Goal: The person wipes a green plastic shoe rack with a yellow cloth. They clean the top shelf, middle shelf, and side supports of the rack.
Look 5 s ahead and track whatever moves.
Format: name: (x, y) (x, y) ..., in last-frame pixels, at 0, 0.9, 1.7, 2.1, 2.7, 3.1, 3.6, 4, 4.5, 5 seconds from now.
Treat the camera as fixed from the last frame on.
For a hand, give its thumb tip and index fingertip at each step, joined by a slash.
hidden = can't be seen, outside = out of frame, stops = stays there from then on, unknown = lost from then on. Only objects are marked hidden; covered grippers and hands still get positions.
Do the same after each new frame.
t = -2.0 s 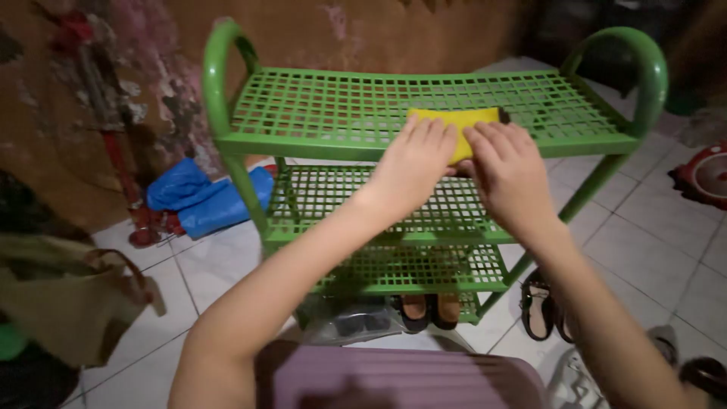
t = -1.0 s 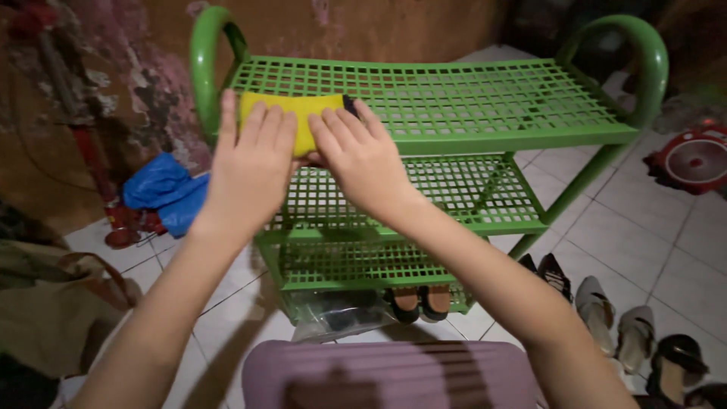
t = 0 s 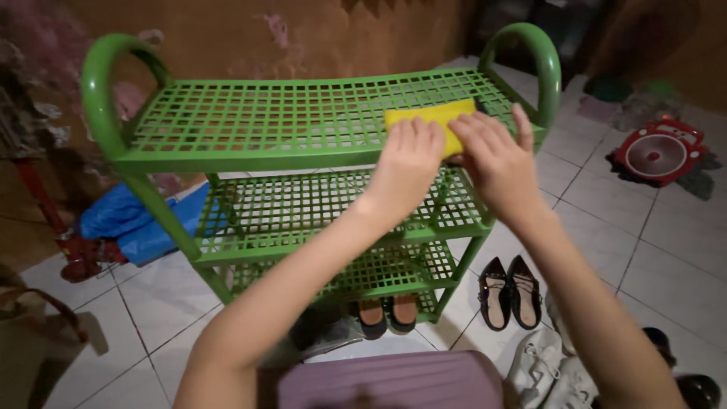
yellow cloth with black trim: (438, 125) (399, 135) (222, 134) (237, 107) (296, 99) (376, 92) (451, 82) (470, 94) (490, 115) (462, 118)
left hand: (432, 147)/(433, 126) (390, 162)/(393, 130) (235, 145)/(216, 129) (259, 110)/(237, 101) (310, 95)/(291, 85) (397, 98)/(369, 75) (462, 89)/(449, 67) (477, 104)/(473, 81) (492, 122)/(488, 96) (468, 150)/(457, 113)
right hand: (443, 158)/(450, 120) (407, 162)/(410, 135) (220, 136)/(222, 128) (241, 115)/(231, 107) (303, 107)/(295, 95) (381, 105)/(372, 89) (457, 90)/(459, 93) (492, 110)/(493, 120) (488, 129)/(509, 130) (468, 143)/(475, 116)

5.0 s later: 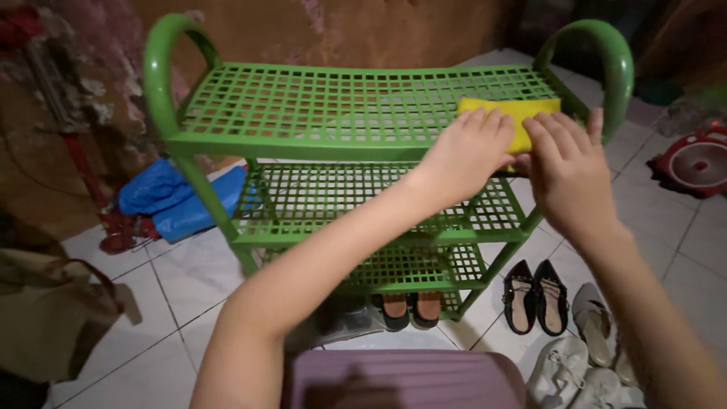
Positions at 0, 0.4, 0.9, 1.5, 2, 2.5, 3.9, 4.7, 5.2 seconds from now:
yellow cloth with black trim: (512, 125) (429, 128) (318, 126) (241, 124) (286, 231) (317, 232) (464, 212) (448, 186) (456, 170)
left hand: (515, 159)/(507, 118) (430, 166)/(424, 125) (327, 160)/(311, 119) (231, 151)/(237, 126) (288, 256)/(277, 221) (316, 245)/(309, 223) (471, 213)/(460, 194) (427, 152)/(416, 143) (431, 162)/(429, 154)
right hand: (517, 153)/(527, 124) (426, 161)/(438, 129) (321, 155)/(326, 125) (258, 155)/(249, 130) (292, 264)/(290, 225) (324, 247)/(321, 226) (460, 212)/(471, 223) (440, 198)/(460, 172) (455, 188)/(465, 168)

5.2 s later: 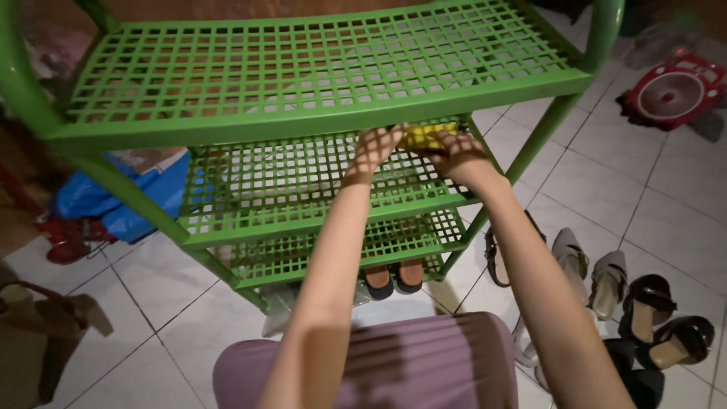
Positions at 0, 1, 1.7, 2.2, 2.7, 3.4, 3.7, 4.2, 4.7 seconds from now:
yellow cloth with black trim: (426, 139) (424, 142) (429, 139) (427, 140) (424, 143) (426, 172) (425, 185) (442, 179) (433, 167)
left hand: (398, 132)/(396, 123) (402, 120)/(402, 120) (412, 126)/(410, 124) (427, 143)/(420, 134) (432, 155)/(419, 142) (433, 191)/(416, 162) (399, 223)/(412, 169) (414, 176)/(412, 151) (421, 174)/(421, 157)
right hand: (426, 159)/(435, 135) (441, 126)/(463, 117) (462, 130)/(470, 119) (424, 143)/(435, 124) (424, 150)/(430, 129) (430, 190)/(431, 169) (438, 214)/(439, 171) (475, 184)/(477, 155) (441, 167)/(445, 157)

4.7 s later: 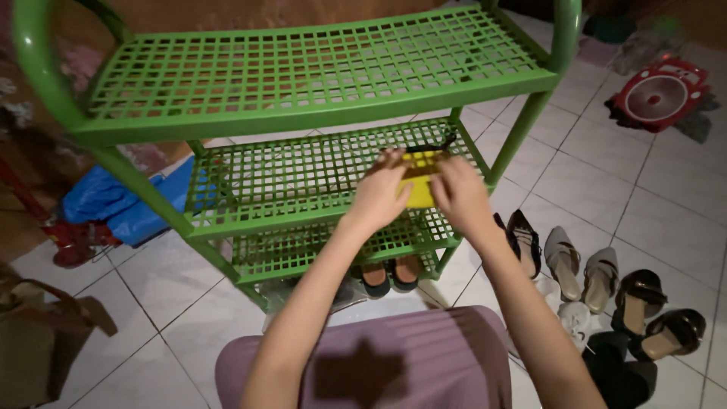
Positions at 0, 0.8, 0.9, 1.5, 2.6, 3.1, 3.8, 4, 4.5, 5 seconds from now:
yellow cloth with black trim: (421, 178) (439, 147) (432, 143) (401, 157) (412, 139) (392, 160) (364, 148) (357, 139) (340, 176) (322, 152)
left hand: (410, 186)/(410, 168) (451, 167)/(435, 164) (447, 159)/(426, 153) (413, 173)/(397, 186) (420, 150)/(408, 131) (405, 169)/(392, 171) (370, 162)/(360, 151) (361, 152)/(355, 137) (340, 187)/(335, 175) (326, 157)/(319, 157)
right hand: (429, 178)/(433, 168) (436, 154)/(444, 135) (425, 154)/(438, 132) (394, 173)/(406, 154) (409, 146)/(417, 125) (388, 170)/(397, 148) (361, 162)/(364, 141) (360, 152)/(360, 135) (340, 187)/(348, 175) (325, 169)/(320, 149)

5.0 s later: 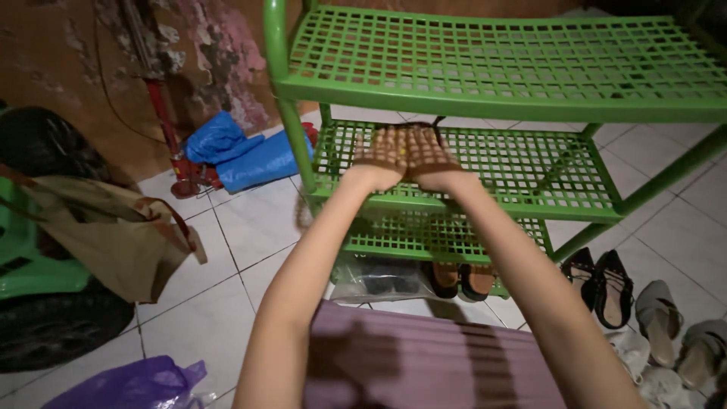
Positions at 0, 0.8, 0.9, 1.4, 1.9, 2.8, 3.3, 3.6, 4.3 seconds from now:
yellow cloth with black trim: (406, 148) (354, 172) (354, 164) (380, 136) (483, 141) (496, 168) (355, 169) (331, 178) (414, 194)
left hand: (412, 155)/(400, 152) (363, 184)/(350, 170) (362, 179)/(359, 182) (387, 142)/(380, 126) (487, 156)/(479, 132) (520, 195)/(482, 203) (356, 188)/(343, 198) (327, 200)/(324, 168) (410, 215)/(411, 187)
right hand: (404, 166)/(403, 144) (352, 179)/(347, 170) (347, 174)/(352, 177) (380, 152)/(384, 135) (479, 151)/(483, 128) (476, 183)/(493, 162) (347, 186)/(358, 156) (331, 198)/(341, 178) (403, 218)/(418, 185)

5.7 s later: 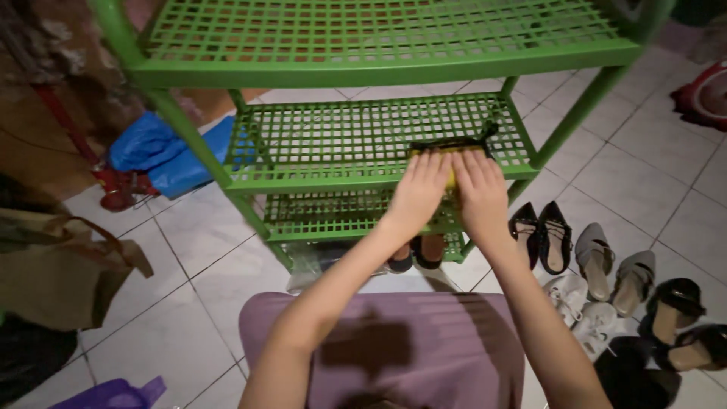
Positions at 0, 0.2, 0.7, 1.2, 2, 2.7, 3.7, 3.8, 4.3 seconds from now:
yellow cloth with black trim: (450, 165) (409, 168) (361, 170) (361, 175) (364, 181) (365, 172) (442, 180) (464, 181) (488, 179)
left hand: (443, 176)/(450, 154) (398, 177)/(405, 157) (349, 173)/(353, 159) (349, 172)/(351, 169) (351, 187)/(354, 171) (351, 175)/(360, 162) (429, 216)/(435, 167) (451, 218)/(456, 168) (479, 207)/(481, 167)
right hand: (461, 177)/(454, 155) (419, 176)/(410, 157) (371, 171)/(366, 158) (371, 176)/(365, 165) (376, 202)/(369, 168) (381, 172)/(372, 161) (447, 195)/(449, 165) (468, 194)/(471, 166) (483, 194)/(497, 168)

